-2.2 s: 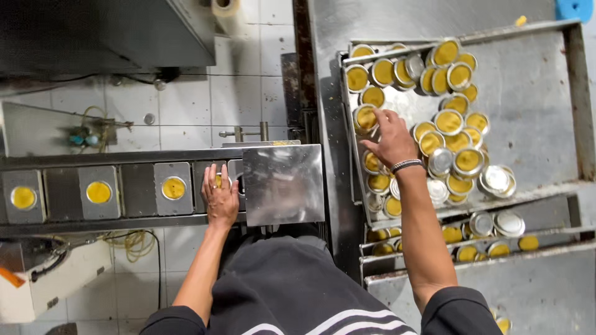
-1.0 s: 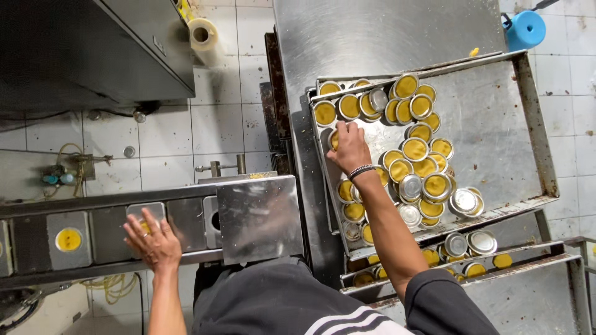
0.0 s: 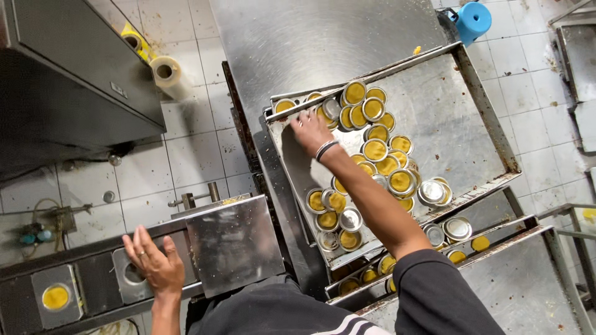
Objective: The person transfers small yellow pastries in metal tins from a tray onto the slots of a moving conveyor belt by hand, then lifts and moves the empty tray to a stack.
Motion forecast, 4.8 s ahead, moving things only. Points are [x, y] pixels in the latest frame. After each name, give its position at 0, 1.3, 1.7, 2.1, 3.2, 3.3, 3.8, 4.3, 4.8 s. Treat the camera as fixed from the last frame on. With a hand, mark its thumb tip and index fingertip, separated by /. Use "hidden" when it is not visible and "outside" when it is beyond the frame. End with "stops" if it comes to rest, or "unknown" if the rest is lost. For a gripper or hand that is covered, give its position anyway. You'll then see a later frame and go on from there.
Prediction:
stack of pastry tins: [302, 124] [313, 183] [312, 183] [350, 151] [360, 108] [381, 106] [355, 137] [349, 130] [341, 140]
stack of pastry tins: hidden [324, 119] [324, 118] [316, 120] [296, 151] [299, 157] [327, 118] [294, 131] [295, 131]
left hand: [167, 239]/[139, 226] [257, 207]/[249, 189] [326, 134]/[332, 114] [320, 125]/[325, 108] [301, 173]/[309, 156] [303, 178]/[308, 156] [342, 128]/[351, 116] [304, 148]/[306, 127] [296, 146]/[307, 128]
right hand: [312, 137]/[296, 123] [313, 186]/[310, 180] [301, 187]/[308, 174] [339, 164]/[345, 133] [360, 124]/[362, 99] [377, 124]/[382, 97] [355, 152]/[358, 134] [350, 149]/[350, 117] [342, 156]/[335, 129]

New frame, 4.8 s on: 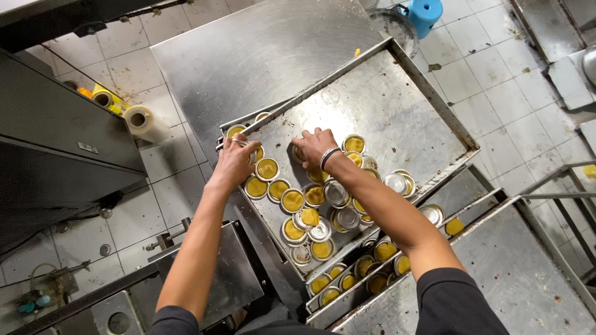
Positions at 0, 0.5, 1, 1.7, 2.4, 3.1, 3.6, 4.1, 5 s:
stack of pastry tins: [302, 151] [317, 170] [318, 149] [304, 161] [308, 156] [308, 195] [316, 195] [313, 203] [230, 258]
stack of pastry tins: [250, 152] [251, 150] [253, 176] [248, 167] [271, 172] [284, 200] [197, 269] outside outside
left hand: [253, 167]/[260, 147] [258, 167]/[257, 141] [262, 182]/[265, 171] [251, 182]/[258, 163] [272, 188]/[278, 163] [285, 218]/[290, 196] [184, 267]/[207, 238] outside outside
right hand: [305, 166]/[294, 141] [316, 170]/[309, 161] [311, 162]/[313, 139] [307, 175]/[301, 148] [304, 177]/[304, 152] [314, 196]/[306, 184] [314, 200]/[310, 194] [316, 208]/[307, 196] [213, 248]/[230, 233]

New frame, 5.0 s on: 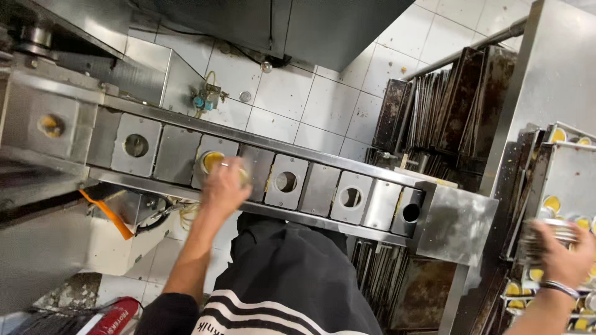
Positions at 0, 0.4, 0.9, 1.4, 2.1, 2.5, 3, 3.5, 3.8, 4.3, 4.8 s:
stack of pastry tins: [549, 240] [361, 206] [308, 185] [346, 195] [306, 185] [283, 180] [302, 169] [329, 191] [333, 196] [341, 206] [347, 208]
stack of pastry tins: [234, 174] [261, 169] [234, 166] [248, 174] [242, 173] [259, 185] [248, 180] [219, 166] [212, 168] [247, 172] [289, 180]
yellow pastry in metal tin: [213, 162] [175, 148] [175, 148] [175, 148] [175, 148] [175, 148] hidden hidden hidden hidden hidden
yellow pastry in metal tin: hidden hidden [240, 168] [8, 163] [8, 163] [8, 163] [8, 163] [8, 163] [8, 163] hidden hidden
yellow pastry in metal tin: hidden hidden hidden hidden hidden hidden [228, 200] [187, 189] [174, 189] [149, 191] [149, 191]
yellow pastry in metal tin: hidden hidden hidden hidden hidden hidden hidden hidden hidden [242, 196] [162, 211]
left hand: [250, 189]/[242, 165] [267, 187]/[275, 168] [244, 180]/[241, 158] [261, 190]/[266, 168] [253, 185]/[251, 162] [265, 197]/[272, 175] [255, 193]/[259, 170] [230, 181]/[225, 153] [226, 178]/[210, 154] [253, 183]/[250, 159] [288, 193]/[298, 171]
right hand: [536, 221]/[564, 223] [346, 215]/[361, 191] [301, 201]/[311, 174] [333, 206]/[355, 193] [297, 196]/[311, 173] [275, 193]/[289, 172] [279, 176]/[303, 163] [307, 188]/[327, 178] [312, 191]/[333, 183] [322, 199]/[341, 192] [331, 203]/[350, 198]

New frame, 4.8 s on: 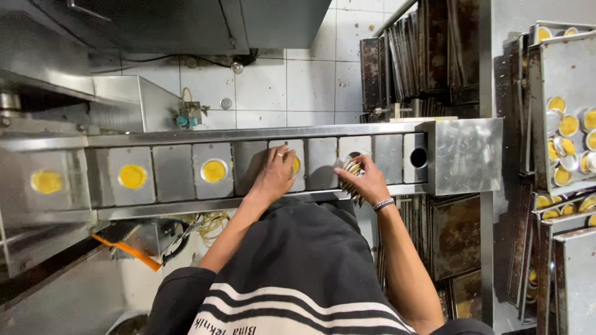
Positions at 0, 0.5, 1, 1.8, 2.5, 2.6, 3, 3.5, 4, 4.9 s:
stack of pastry tins: [352, 173] [328, 163] [336, 161] [369, 160] [356, 159] [352, 161] [371, 156] [371, 156] [335, 164] [310, 177]
stack of pastry tins: [288, 165] [248, 173] [235, 181] [234, 189] [237, 188] [236, 188] [233, 187] [252, 180] [307, 180] [260, 178]
yellow pastry in metal tin: [293, 165] [203, 183] [203, 183] [203, 183] [203, 183] [203, 183] [203, 183] [203, 183] hidden hidden
yellow pastry in metal tin: hidden hidden hidden hidden [409, 165] [404, 166] [377, 169] stops
yellow pastry in metal tin: hidden hidden hidden hidden hidden hidden hidden hidden [382, 174] [329, 175]
left hand: [292, 178]/[294, 154] [260, 181]/[253, 161] [249, 177]/[237, 165] [227, 172]/[239, 170] [232, 170]/[245, 168] [231, 169]/[245, 167] [227, 169]/[240, 167] [259, 174]/[257, 165] [306, 196]/[318, 168] [268, 174]/[261, 162]
right hand: [335, 172]/[352, 163] [318, 173]/[332, 153] [320, 170]/[340, 150] [349, 163]/[377, 152] [336, 165]/[362, 148] [330, 168]/[353, 152] [346, 157]/[369, 148] [350, 167]/[370, 145] [323, 172]/[332, 150] [308, 190]/[306, 167]

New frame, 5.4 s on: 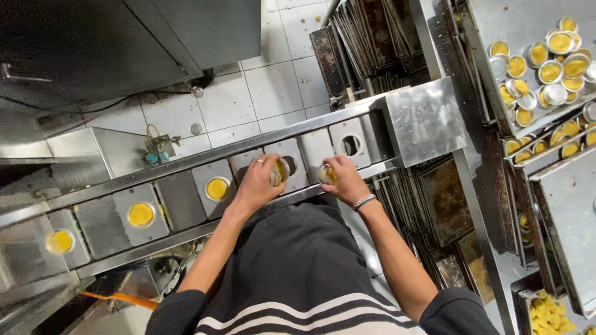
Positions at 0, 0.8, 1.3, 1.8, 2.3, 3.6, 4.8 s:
stack of pastry tins: [328, 174] [314, 160] [349, 145] [342, 147] [298, 167] [321, 157] hidden
stack of pastry tins: [277, 171] [222, 195] [223, 193] [228, 193] [232, 191] [230, 194] [289, 168]
yellow pastry in metal tin: hidden [305, 159] [135, 212] stops
yellow pastry in metal tin: hidden hidden hidden [325, 156] [289, 166] [208, 186] [208, 186]
left hand: [283, 185]/[279, 156] [241, 195]/[221, 178] [241, 192]/[225, 175] [243, 192]/[228, 176] [250, 187]/[232, 170] [244, 190]/[234, 174] [303, 180]/[289, 155]
right hand: [323, 187]/[323, 163] [306, 172]/[308, 147] [331, 151]/[350, 131] [322, 152]/[342, 138] [294, 181]/[292, 160] [305, 168]/[317, 146] [370, 163]/[373, 149]

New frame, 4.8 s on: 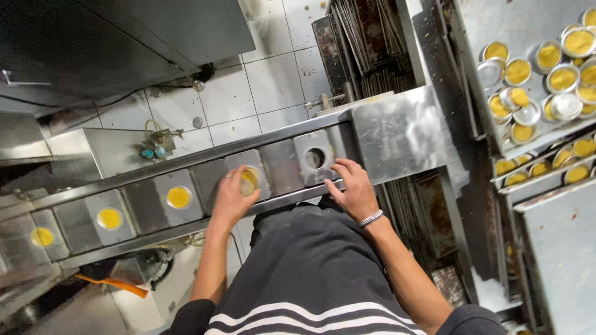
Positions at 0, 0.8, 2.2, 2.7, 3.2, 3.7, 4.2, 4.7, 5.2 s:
stack of pastry tins: [245, 181] [263, 182] [272, 172] [299, 166] [265, 176] [257, 180] [276, 172] [251, 180] [291, 165]
stack of pastry tins: hidden [507, 71] [533, 61] [500, 73] [519, 70] [545, 53] [496, 59] [486, 70] [503, 50]
left hand: [259, 194]/[245, 168] [274, 187]/[253, 168] [287, 171]/[264, 157] [312, 170]/[298, 149] [281, 175]/[257, 168] [273, 170]/[249, 171] [290, 170]/[265, 162] [267, 177]/[240, 173] [304, 158]/[286, 148]
right hand: [327, 181]/[331, 167] [464, 137]/[470, 124] [514, 80]/[541, 47] [490, 93]/[497, 61] [507, 79]/[508, 47] [524, 72]/[535, 36] [489, 84]/[488, 45] [475, 90]/[480, 59] [492, 70]/[498, 35]

